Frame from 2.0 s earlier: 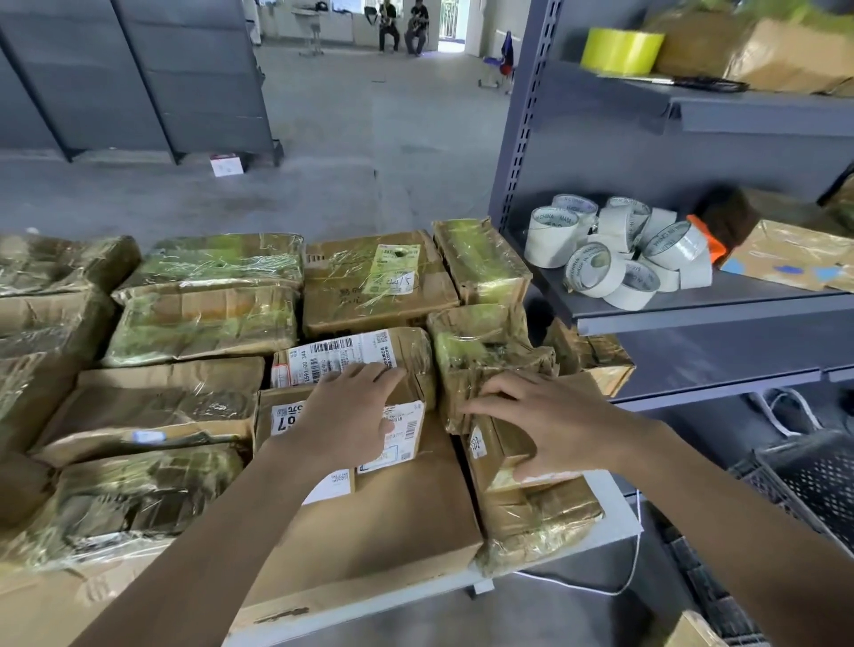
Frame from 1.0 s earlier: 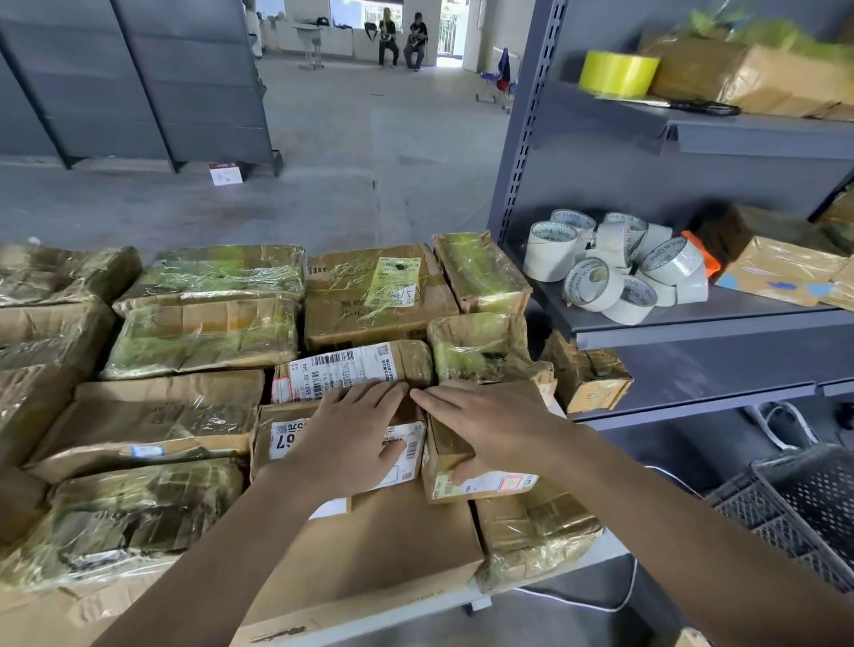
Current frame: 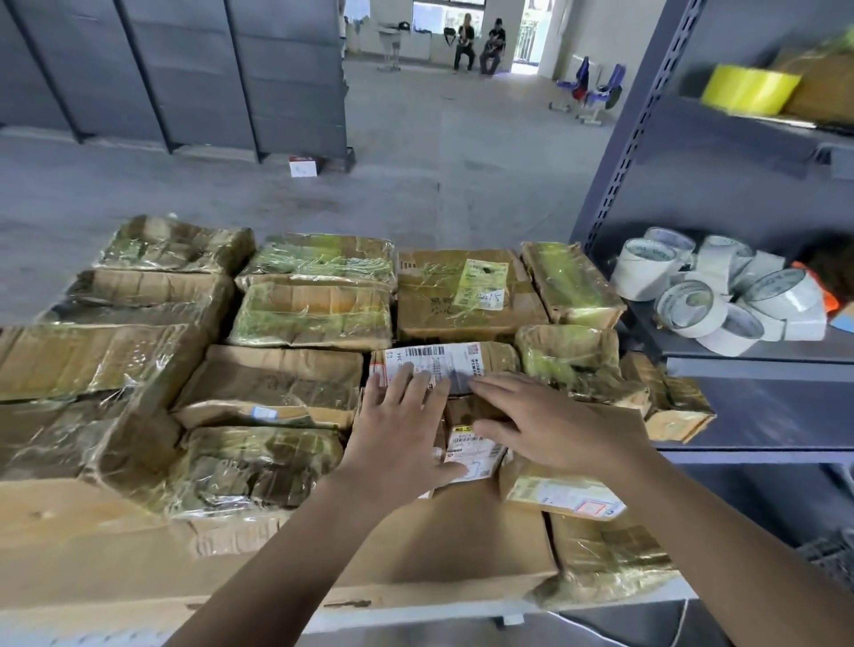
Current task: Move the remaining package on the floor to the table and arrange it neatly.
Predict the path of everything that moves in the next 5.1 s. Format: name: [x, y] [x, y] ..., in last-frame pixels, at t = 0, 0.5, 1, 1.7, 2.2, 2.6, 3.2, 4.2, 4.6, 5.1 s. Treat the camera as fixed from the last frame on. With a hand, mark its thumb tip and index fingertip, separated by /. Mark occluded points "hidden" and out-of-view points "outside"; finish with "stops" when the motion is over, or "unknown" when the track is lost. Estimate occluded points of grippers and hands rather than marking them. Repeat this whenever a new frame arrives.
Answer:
brown box with red-stamped label: [574, 467] [571, 461] [602, 490] [583, 476] [579, 465] [582, 467] [604, 481] [602, 472] [601, 472] [611, 476]
small box labelled 6767: [400, 443] [401, 434] [400, 452] [405, 455] [406, 450] [408, 453] [402, 449] [399, 450] [397, 450] [409, 459]
left hand: [465, 457]/[445, 367] [437, 452]/[420, 366] [406, 473]/[396, 395] [406, 466]/[424, 374] [413, 461]/[418, 378] [445, 463]/[443, 387] [459, 462]/[473, 405] [452, 469]/[464, 411] [463, 461]/[462, 415] [467, 455]/[456, 414]
right hand: [471, 420]/[465, 371] [445, 417]/[450, 375] [485, 448]/[506, 379] [568, 495]/[540, 391] [538, 481]/[521, 382] [517, 485]/[523, 384] [534, 476]/[553, 388] [608, 482]/[560, 405] [613, 483]/[571, 403] [608, 490]/[584, 412]

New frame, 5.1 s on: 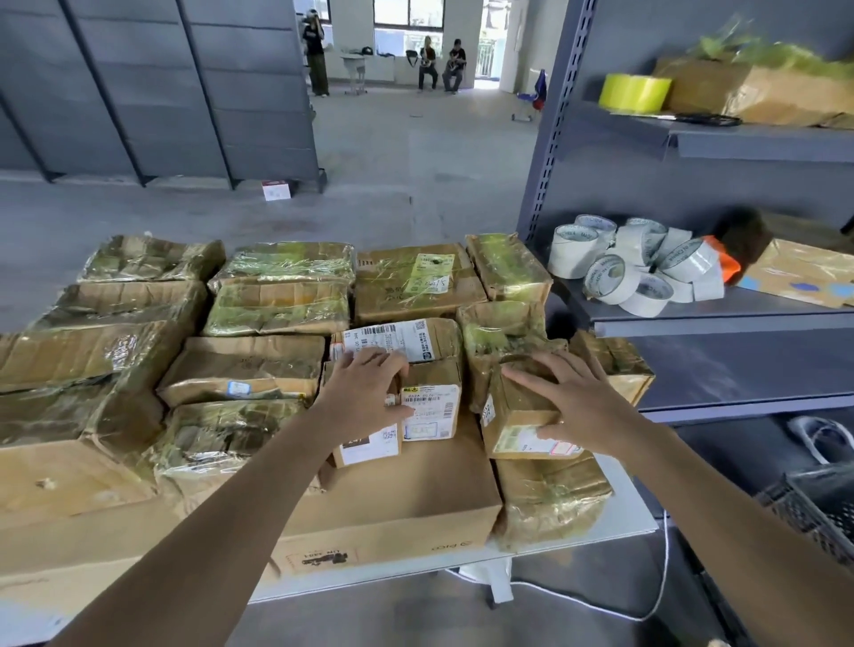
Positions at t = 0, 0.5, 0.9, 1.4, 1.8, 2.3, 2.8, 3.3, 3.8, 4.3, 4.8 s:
brown box with red-stamped label: [534, 414] [519, 436] [506, 446] [392, 458] [372, 462] [379, 457] [385, 456] [382, 456] [381, 464] [381, 464] [383, 443]
small box labelled 6767: [364, 415] [360, 413] [362, 410] [354, 403] [356, 393] [351, 386] [351, 386] [351, 386] [358, 386] [383, 378] [466, 388]
small box with white and yellow label: [430, 402] [430, 402] [430, 402] [430, 402] [430, 402] [430, 402] [427, 388] [428, 385] [429, 391] [459, 413] [535, 427]
left hand: [414, 408]/[403, 376] [380, 427]/[401, 350] [395, 420]/[407, 354] [326, 369]/[346, 365] [331, 395]/[343, 376] [363, 486]/[356, 419] [361, 492]/[353, 426] [363, 484]/[358, 420] [361, 490]/[365, 423] [354, 506]/[359, 439] [375, 468]/[374, 388]
right hand: [536, 428]/[507, 362] [504, 446]/[462, 375] [496, 460]/[455, 383] [384, 480]/[356, 402] [365, 489]/[341, 426] [397, 416]/[392, 401] [452, 402]/[421, 375] [449, 395]/[395, 363] [403, 407]/[372, 356] [410, 408]/[387, 344] [486, 409]/[478, 334]

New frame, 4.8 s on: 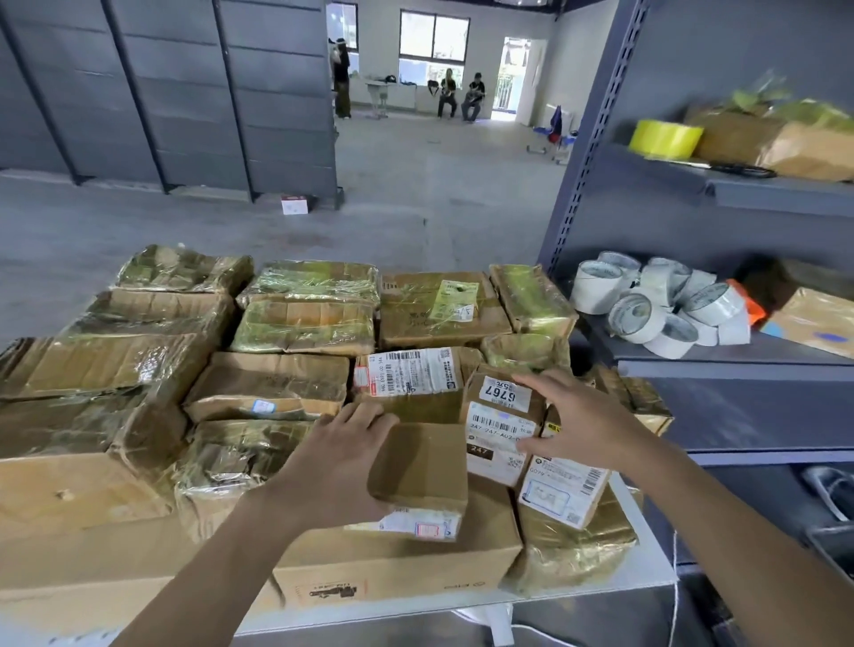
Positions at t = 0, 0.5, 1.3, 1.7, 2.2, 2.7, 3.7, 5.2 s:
brown box with red-stamped label: [414, 478] [399, 438] stops
small box labelled 6767: [500, 426] [498, 440] [492, 444] [501, 471] [509, 521] [495, 520] [501, 483] [488, 457]
small box with white and yellow label: [567, 470] [569, 467] [583, 469] [575, 443] [516, 433] [494, 427] [473, 396] [473, 396]
left hand: [402, 502]/[402, 417] [398, 451]/[386, 376] [476, 452]/[472, 402] [489, 483]/[493, 426] [492, 542]/[502, 478] [481, 536]/[491, 472] [492, 507]/[490, 445] [411, 451]/[417, 388]
right hand: [515, 446]/[509, 368] [521, 462]/[499, 388] [540, 463]/[517, 380] [551, 450]/[529, 390] [492, 443]/[470, 406] [491, 430]/[463, 377] [513, 394]/[501, 375] [494, 478]/[499, 393]

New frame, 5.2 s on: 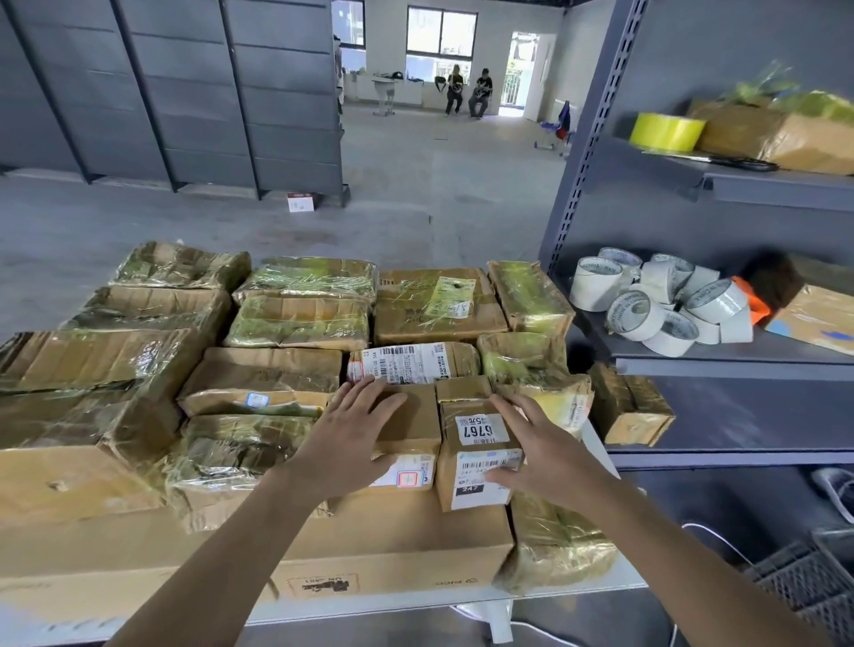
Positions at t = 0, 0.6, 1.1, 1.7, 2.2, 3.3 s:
left hand: [400, 447]/[407, 385] [402, 444]/[406, 390] [403, 428]/[401, 401] [470, 385]/[464, 365] [511, 348]/[495, 317] [500, 342]/[482, 321]
right hand: [483, 475]/[490, 389] [466, 479]/[454, 394] [454, 440]/[453, 393] [518, 375]/[526, 371] [559, 313]/[567, 319] [565, 301]/[565, 303]

